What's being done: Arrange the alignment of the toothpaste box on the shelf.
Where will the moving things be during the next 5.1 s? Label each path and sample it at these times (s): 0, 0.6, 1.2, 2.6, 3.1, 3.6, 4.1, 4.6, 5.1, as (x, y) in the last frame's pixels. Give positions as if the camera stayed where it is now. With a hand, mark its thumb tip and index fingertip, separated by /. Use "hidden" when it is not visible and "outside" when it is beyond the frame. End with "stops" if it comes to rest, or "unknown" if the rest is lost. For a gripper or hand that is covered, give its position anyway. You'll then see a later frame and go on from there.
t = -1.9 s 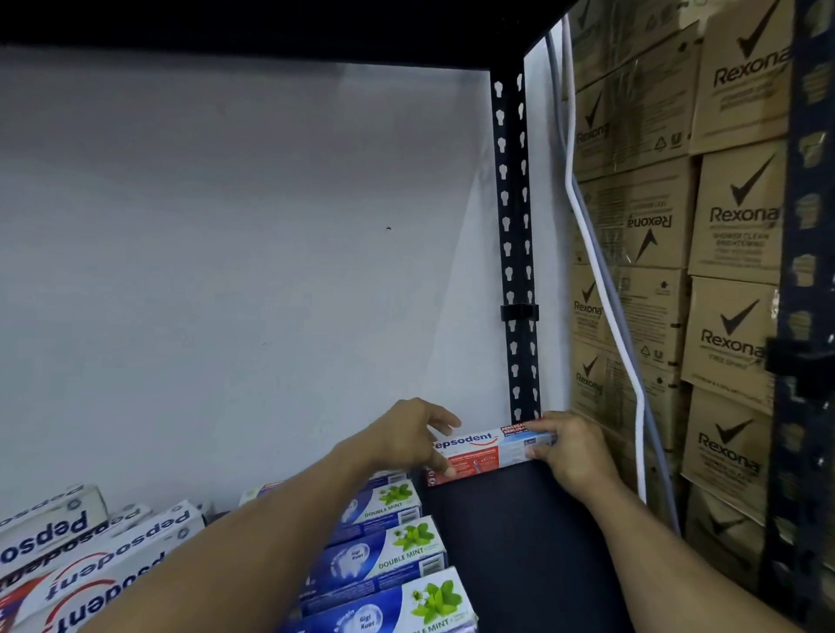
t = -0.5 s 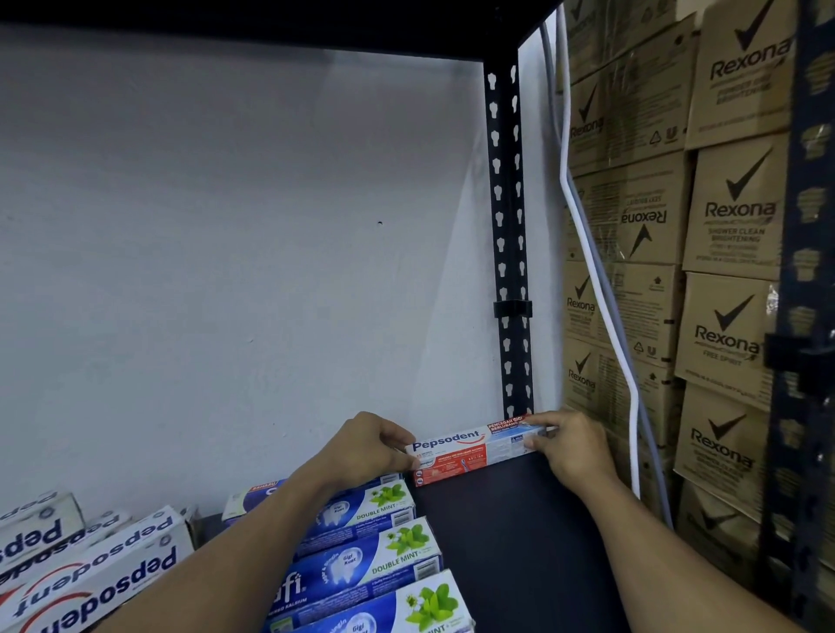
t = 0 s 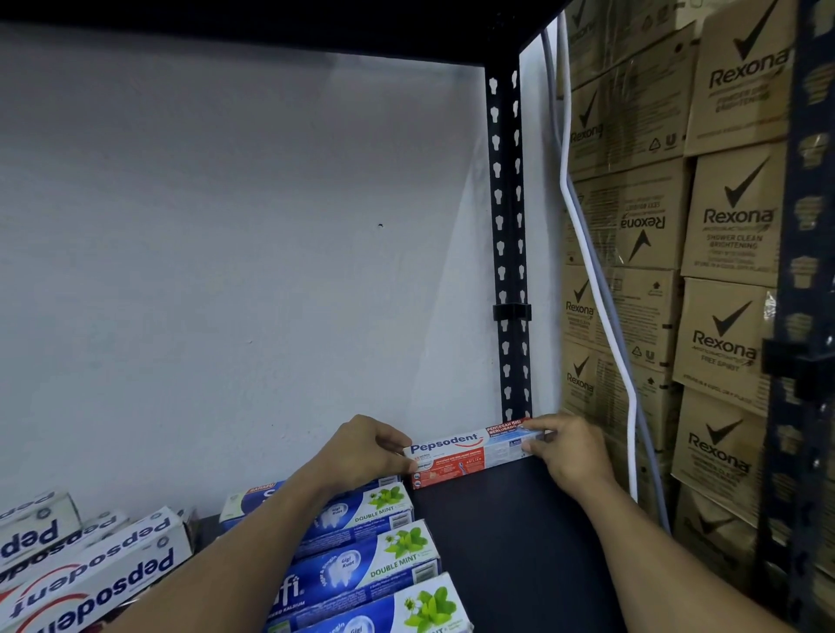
red and white Pepsodent toothpaste box: (89, 580) (89, 580) (89, 580) (194, 550) (203, 533) (248, 508) (247, 463) (252, 458) (365, 465)
left hand: (416, 464)/(409, 445) (417, 465)/(409, 447) (305, 463)/(312, 430) outside (46, 606)/(79, 563) (107, 523)/(129, 473) (146, 483)/(74, 442) (89, 484)/(40, 464) (216, 514)/(193, 454)
right hand: (523, 446)/(522, 424) (526, 450)/(525, 427) (389, 461)/(387, 413) (132, 580)/(93, 548) (176, 519)/(137, 503) (187, 488)/(176, 451) (133, 595)/(160, 497) (234, 527)/(218, 476) (406, 499)/(396, 456)

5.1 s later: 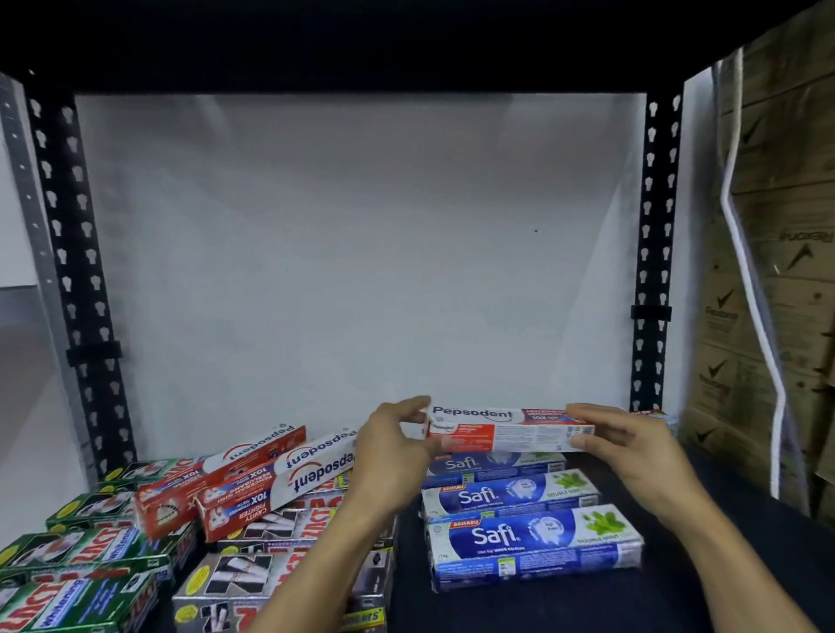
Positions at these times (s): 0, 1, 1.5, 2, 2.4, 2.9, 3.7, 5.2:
red and white Pepsodent toothpaste box: (509, 429) (639, 455) (632, 459) (631, 459) (633, 457) (644, 448) stops
red and white Pepsodent toothpaste box: (280, 483) (280, 483) (280, 483) (280, 483) (280, 483) (280, 483) (342, 425) (498, 428)
left hand: (451, 432)/(428, 391) (600, 473)/(580, 433) (601, 475)/(580, 440) (599, 473)/(578, 437) (579, 448)/(564, 420) (365, 437)/(364, 420) (336, 445)/(322, 408) (434, 446)/(422, 401)
right hand: (575, 447)/(567, 414) (710, 462)/(703, 437) (706, 459)/(696, 435) (708, 461)/(697, 436) (698, 448)/(692, 417) (458, 434)/(447, 396) (368, 408)/(371, 368) (582, 442)/(580, 404)

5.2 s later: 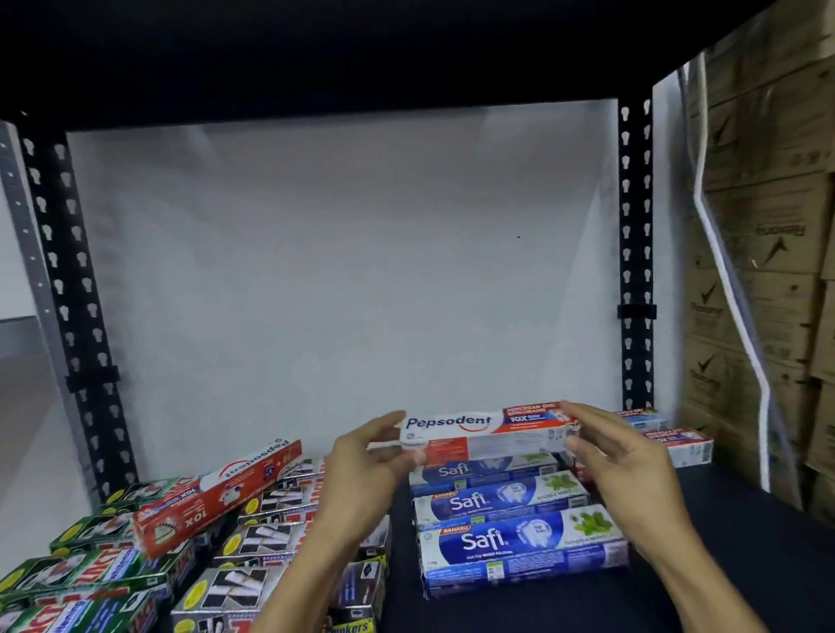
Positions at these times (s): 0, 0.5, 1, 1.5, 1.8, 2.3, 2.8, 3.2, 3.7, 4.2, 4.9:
red and white Pepsodent toothpaste box: (491, 433) (630, 457) (656, 479) (658, 482) (658, 484) (665, 484) (663, 475) stops
red and white Pepsodent toothpaste box: (219, 496) (219, 496) (219, 496) (219, 496) (219, 496) (219, 496) (219, 496) (263, 476) (270, 452) (422, 465) (581, 469)
left hand: (421, 454)/(408, 411) (582, 483)/(566, 439) (624, 492)/(599, 461) (628, 495)/(599, 461) (632, 496)/(601, 461) (604, 476)/(586, 444) (356, 481)/(351, 446) (188, 529)/(180, 479) (153, 522)/(151, 476) (322, 530)/(318, 495) (560, 503)/(547, 502)
right hand: (566, 444)/(562, 406) (723, 471)/(716, 428) (745, 473)/(732, 447) (745, 476)/(735, 451) (748, 476)/(741, 450) (748, 470)/(731, 431) (426, 464)/(417, 415) (274, 499)/(267, 446) (298, 460)/(281, 407) (455, 488)/(444, 444) (645, 486)/(640, 440)

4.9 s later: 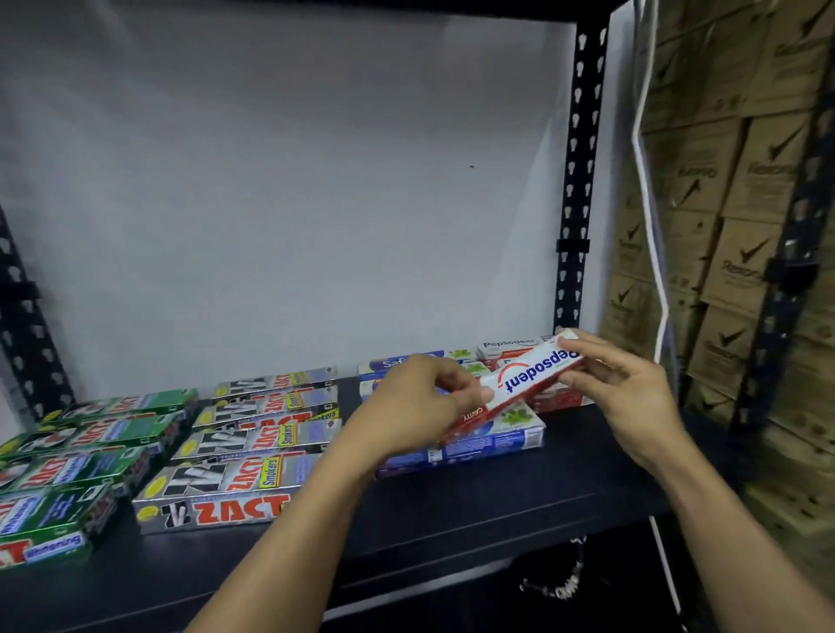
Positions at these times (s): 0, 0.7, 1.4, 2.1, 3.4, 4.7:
red and white Pepsodent toothpaste box: (513, 382) (489, 368) (577, 385) (598, 414) (599, 410) (636, 404)
left hand: (491, 392)/(481, 394) (506, 371)/(430, 336) (539, 406)/(542, 357) (564, 422)/(553, 379) (579, 425)/(555, 381) (495, 441)/(491, 406)
right hand: (561, 383)/(561, 345) (540, 420)/(536, 364) (663, 374)/(656, 357) (670, 415)/(659, 389) (679, 411)/(673, 381) (585, 418)/(547, 406)

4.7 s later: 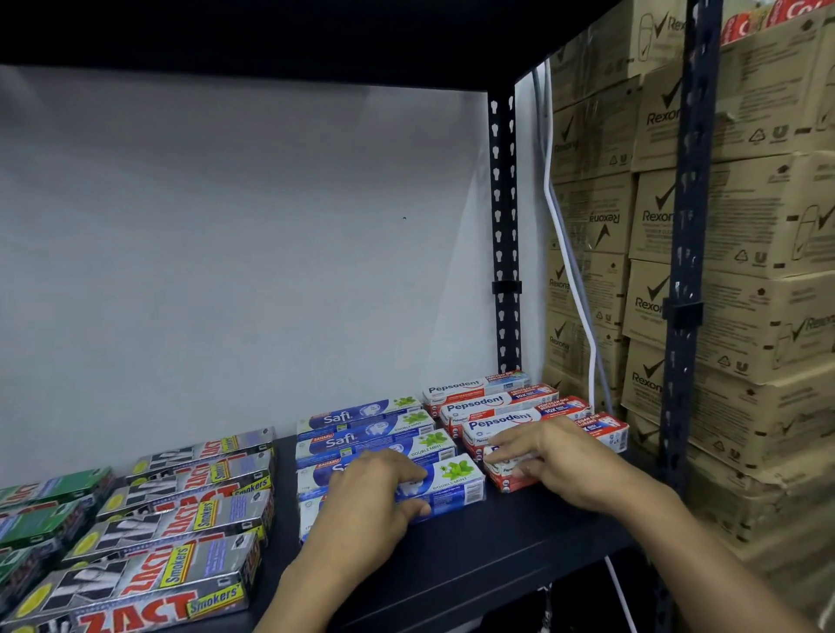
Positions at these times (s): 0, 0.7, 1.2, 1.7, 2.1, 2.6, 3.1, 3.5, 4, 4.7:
red and white Pepsodent toothpaste box: (574, 441) (534, 453) stops
gray Zact Smokers toothpaste box: (130, 587) (130, 587) (143, 590) (159, 581) stops
gray Zact Smokers toothpaste box: (172, 525) (172, 525) (172, 525) (172, 525) (172, 525) (172, 525) (172, 525) (172, 525) (165, 520) (142, 518)
gray Zact Smokers toothpaste box: (187, 482) (187, 482) (187, 482) (187, 482) (187, 482) (187, 482) (182, 479) (176, 475) (142, 486) (142, 486)
left hand: (429, 499)/(425, 460) (182, 574)/(168, 559) (105, 621)/(126, 564) (111, 626)/(122, 575) (99, 630)/(105, 583) (34, 537)/(43, 516) (109, 508)/(126, 490) (112, 503)/(127, 489) (101, 540)/(115, 526) (100, 539)/(119, 515)
right hand: (520, 463)/(482, 454) (268, 532)/(253, 495) (241, 514)/(218, 505) (255, 500)/(234, 483) (235, 572)/(210, 547) (266, 445)/(250, 425) (259, 468)/(245, 456) (259, 459)/(244, 455) (248, 507)/(231, 495) (244, 498)/(234, 486)

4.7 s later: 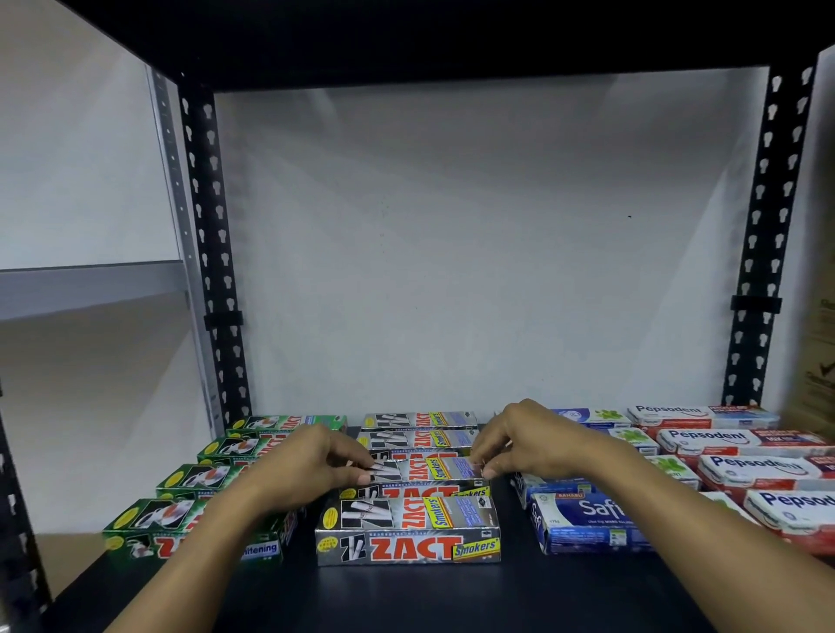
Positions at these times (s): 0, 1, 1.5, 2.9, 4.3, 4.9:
gray Zact Smokers toothpaste box: (417, 470) (352, 468) stops
green Zact Whitening toothpaste box: (170, 526) (170, 526) (216, 530) (235, 531) stops
green Zact Whitening toothpaste box: (206, 479) (206, 479) (206, 479) (239, 475) (260, 479) (260, 479)
left hand: (372, 477)/(381, 461) (352, 517)/(359, 479) (173, 507)/(158, 481) (200, 474)/(180, 488) (235, 430)/(223, 434) (223, 439)/(199, 449)
right hand: (481, 475)/(469, 461) (489, 519)/(463, 484) (284, 519)/(278, 474) (301, 481)/(293, 463) (335, 428)/(326, 415) (326, 419)/(321, 408)

